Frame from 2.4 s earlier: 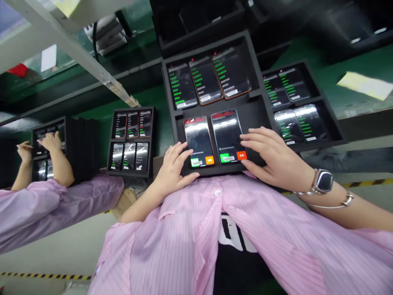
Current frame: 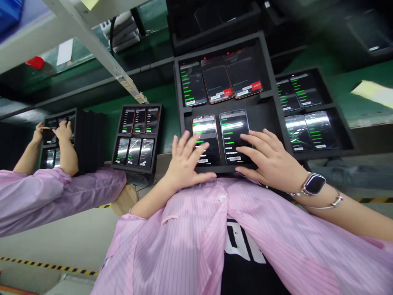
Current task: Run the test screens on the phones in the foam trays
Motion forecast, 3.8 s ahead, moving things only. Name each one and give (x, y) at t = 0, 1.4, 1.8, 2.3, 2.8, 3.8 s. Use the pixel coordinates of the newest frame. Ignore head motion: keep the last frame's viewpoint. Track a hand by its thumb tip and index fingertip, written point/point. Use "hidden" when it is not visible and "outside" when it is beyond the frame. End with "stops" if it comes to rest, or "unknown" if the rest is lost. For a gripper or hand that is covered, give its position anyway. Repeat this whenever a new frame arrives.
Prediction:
left hand: (216, 176)/(208, 145) (212, 172)/(212, 161) (213, 172)/(212, 161) (215, 176)/(213, 161) (216, 157)/(208, 129) (202, 166)/(199, 148)
right hand: (235, 167)/(233, 149) (234, 168)/(232, 158) (235, 168)/(233, 158) (235, 169)/(233, 159) (233, 164)/(232, 137) (248, 161)/(236, 151)

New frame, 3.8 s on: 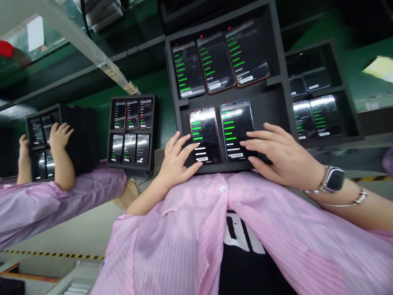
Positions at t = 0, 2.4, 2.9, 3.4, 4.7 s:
orange-edged phone: (205, 136) (205, 141) (185, 136) (160, 131) (203, 137)
orange-edged phone: (216, 63) (216, 63) (216, 63) (216, 63) (216, 74)
left hand: (201, 165)/(197, 146) (196, 146)/(190, 113) unknown

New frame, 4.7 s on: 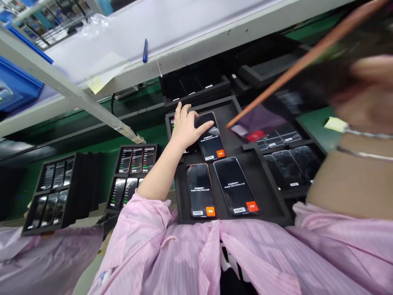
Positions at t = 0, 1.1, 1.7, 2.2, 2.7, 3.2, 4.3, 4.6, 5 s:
orange-edged phone: (209, 138) (157, 139) (205, 129) (208, 132) stops
orange-edged phone: hidden (237, 114) (229, 126) stops
left hand: (213, 123)/(198, 119) (161, 127)/(153, 104) (200, 125)/(196, 110) (199, 210)/(189, 188) (215, 156)/(206, 142) (213, 153)/(199, 133) (195, 201)/(193, 189) (208, 217)/(198, 190) (206, 203)/(195, 178)

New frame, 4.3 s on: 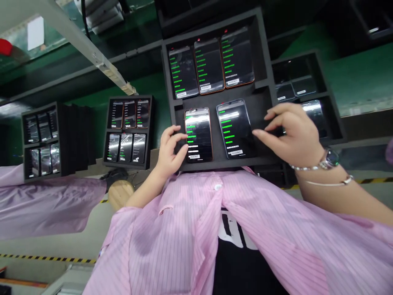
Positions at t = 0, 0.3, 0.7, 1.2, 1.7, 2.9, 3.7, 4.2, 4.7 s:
left hand: (187, 145)/(186, 136) (200, 160)/(191, 139) (199, 148)/(188, 126) (195, 146)/(191, 130) (198, 146)/(190, 129) (194, 153)/(188, 130) (199, 156)/(192, 137) unknown
right hand: (255, 131)/(267, 130) (245, 150)/(240, 135) (242, 143)/(235, 129) (242, 145)/(234, 132) (243, 140)/(234, 129) (253, 148)/(242, 139) (238, 151)/(235, 138) unknown

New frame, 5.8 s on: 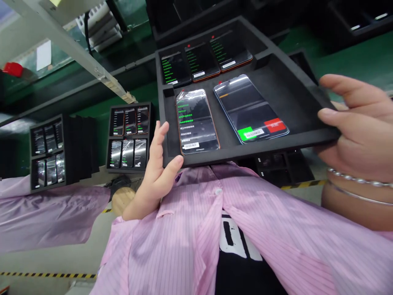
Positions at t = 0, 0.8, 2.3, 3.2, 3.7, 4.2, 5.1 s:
black foam tray: (230, 88) (211, 96) (212, 96) (212, 100) stops
orange-edged phone: (196, 120) (194, 132) (193, 132) (191, 135) stops
blue-edged phone: (249, 107) (228, 123) (228, 124) (225, 126) stops
orange-edged phone: (202, 61) (197, 70) (198, 68) (195, 71) stops
orange-edged phone: (230, 51) (221, 62) (223, 58) (218, 58) stops
left hand: (180, 161)/(165, 125) (194, 162)/(185, 139) (173, 142)/(165, 124) (188, 96)/(170, 78) (202, 103)/(192, 86) (203, 78)/(194, 66) (190, 14)/(192, 26)
right hand: (314, 113)/(325, 78) (231, 161)/(225, 147) unknown

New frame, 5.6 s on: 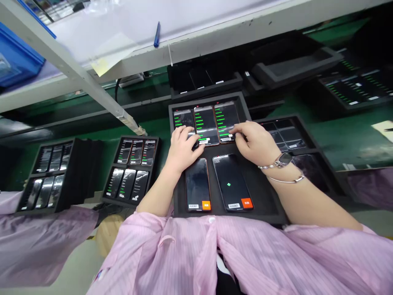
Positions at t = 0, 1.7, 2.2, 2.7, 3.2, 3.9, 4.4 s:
black foam tray: (219, 152) (220, 153) (238, 148) (223, 153) stops
orange-edged phone: (198, 184) (196, 183) (197, 193) (200, 183) (203, 185) stops
blue-edged phone: (232, 182) (231, 181) (248, 190) (234, 180) (237, 183) stops
orange-edged phone: (206, 125) (206, 125) (208, 115) (209, 129) stops
orange-edged phone: (227, 121) (229, 122) (245, 100) (231, 124) stops
left hand: (203, 144)/(200, 140) (171, 182)/(173, 171) (177, 202)/(173, 172) unknown
right hand: (237, 135)/(228, 134) (261, 169)/(258, 159) (302, 192)/(301, 155) (269, 173)/(268, 156) (232, 146)/(224, 135) (242, 137)/(235, 127) (228, 139)/(231, 119)

